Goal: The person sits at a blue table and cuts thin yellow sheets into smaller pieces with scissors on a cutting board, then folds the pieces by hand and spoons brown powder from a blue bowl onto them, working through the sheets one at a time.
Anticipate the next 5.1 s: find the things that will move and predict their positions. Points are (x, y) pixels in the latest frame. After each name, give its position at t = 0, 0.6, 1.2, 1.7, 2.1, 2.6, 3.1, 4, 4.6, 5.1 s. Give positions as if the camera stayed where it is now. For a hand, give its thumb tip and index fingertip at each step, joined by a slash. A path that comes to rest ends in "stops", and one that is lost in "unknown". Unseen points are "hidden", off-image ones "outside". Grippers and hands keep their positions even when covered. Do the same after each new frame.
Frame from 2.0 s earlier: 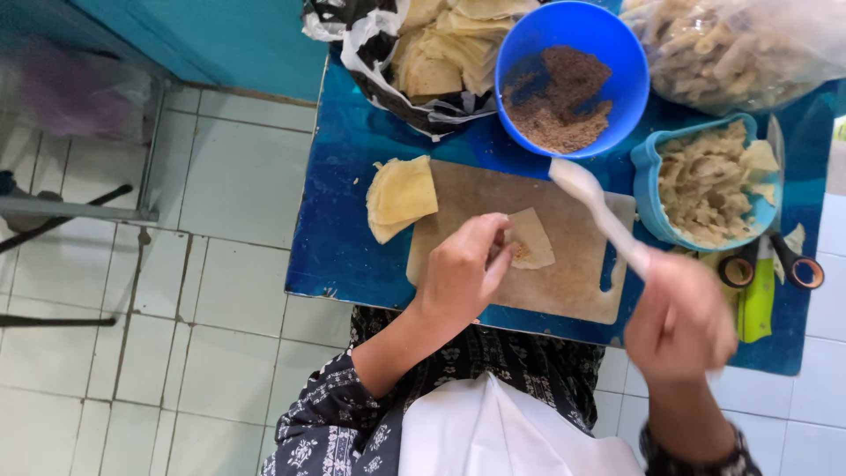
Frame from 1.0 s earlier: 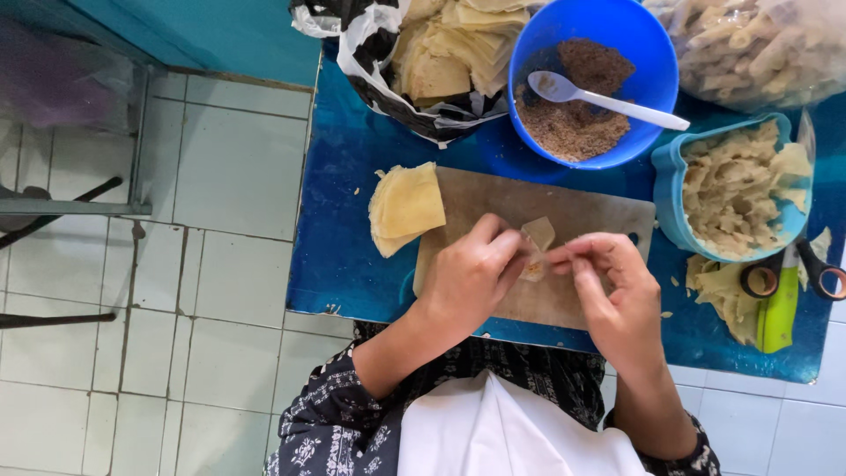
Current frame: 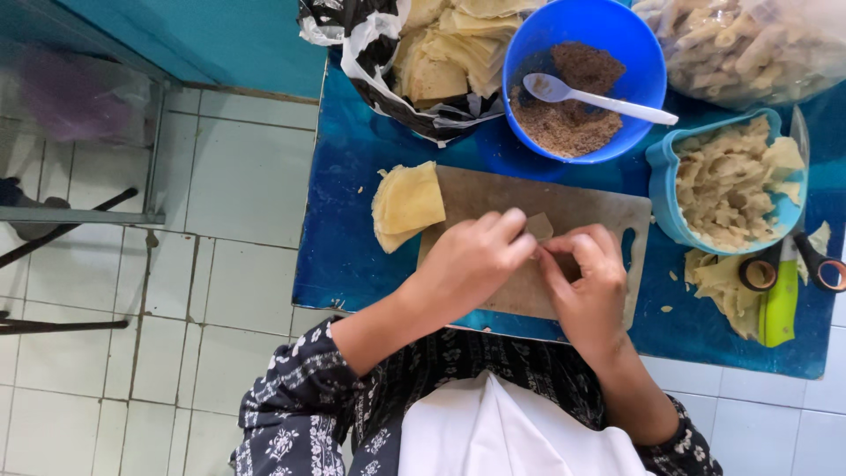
thin yellow sheet with brown filling: (538, 234) (536, 233) (528, 254) (526, 253) (529, 248) (573, 210) hidden hidden hidden hidden
stack of thin yellow sheets: (407, 205) (407, 205) (407, 205) (407, 205) (407, 205) (407, 205) (407, 205) (469, 189) (510, 203) (479, 209)
left hand: (515, 259)/(516, 250) (509, 253)/(514, 246) (515, 269)/(515, 261) (504, 286)/(516, 247) (507, 268)/(521, 226) (447, 246)/(435, 205) (384, 280)/(375, 269) (463, 164)/(469, 126) (522, 181)/(519, 160) (468, 169)/(465, 150)
right hand: (540, 251)/(548, 247) (538, 255)/(540, 244) (537, 269)/(538, 261) (543, 282)/(538, 248) (559, 285)/(545, 237) (580, 218)/(587, 205) unknown

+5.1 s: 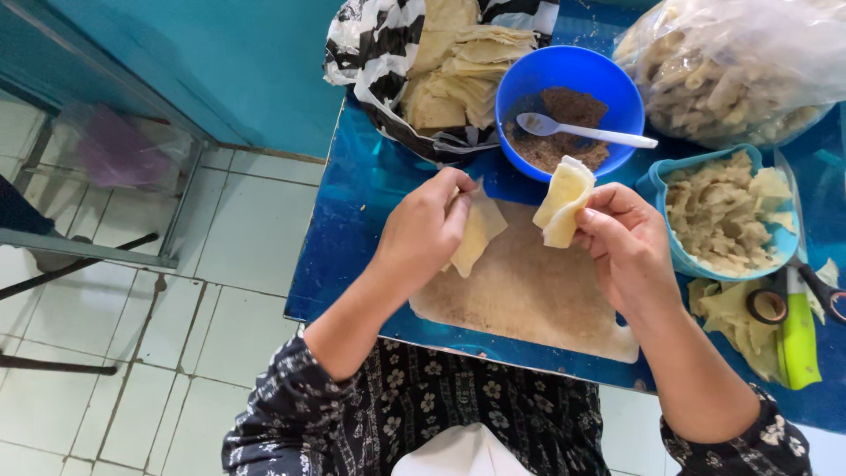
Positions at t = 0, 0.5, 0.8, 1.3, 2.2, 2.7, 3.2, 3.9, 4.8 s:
stack of thin yellow sheets: (475, 230) (450, 214) stops
thin yellow sheet: hidden hidden (575, 211) (523, 279) (544, 243) (538, 247) stops
thin yellow sheet: hidden hidden hidden hidden hidden (519, 286) (516, 297) (510, 326) (540, 321)
left hand: (465, 196)/(462, 178) (525, 240)/(520, 227) (469, 240)/(465, 220) (513, 272)/(529, 266) (522, 249)/(514, 241) (487, 271)/(508, 226) (509, 299)/(528, 259) (509, 318)/(519, 300) (532, 344)/(528, 308)
right hand: (586, 213)/(581, 207) (556, 241)/(549, 232) (603, 215)/(594, 207) (570, 283)/(556, 251) (573, 234)/(584, 188) (528, 290)/(542, 270) (530, 319)/(538, 287) (539, 367)/(527, 352) (552, 321)/(555, 309)

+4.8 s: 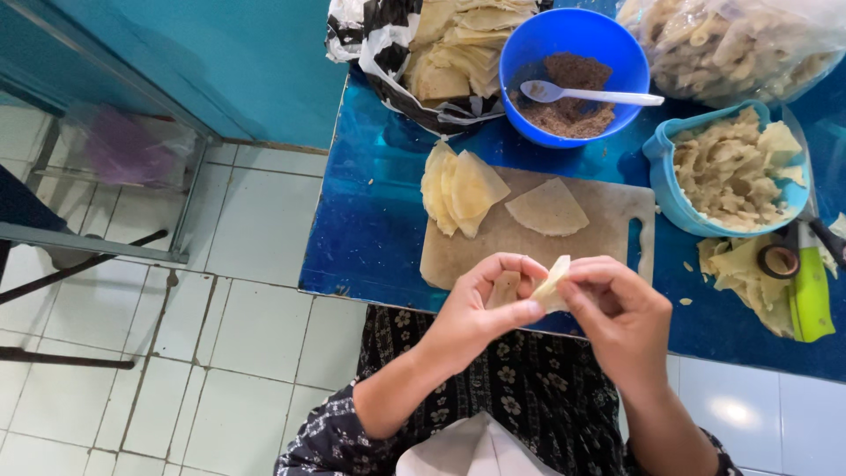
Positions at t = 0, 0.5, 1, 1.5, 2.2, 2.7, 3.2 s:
thin yellow sheet: (551, 284) (552, 266) (549, 221) (551, 209) stops
thin yellow sheet: (504, 290) (510, 275) (517, 262) (523, 249) (545, 234) (540, 229) (535, 224)
small bunch of thin yellow sheets: hidden hidden hidden hidden hidden (465, 195) (476, 234)
left hand: (544, 305)/(539, 271) (538, 275)/(538, 269) (543, 217)/(523, 208) (527, 233)/(525, 194) (525, 240)/(528, 215) (468, 245)/(469, 225) (465, 235)/(488, 233)
right hand: (563, 285)/(566, 273) (580, 270)/(574, 254) (566, 218)/(573, 214) (547, 257)/(550, 245) (562, 218)/(567, 211) (447, 163)/(450, 151) (528, 271)/(492, 251)

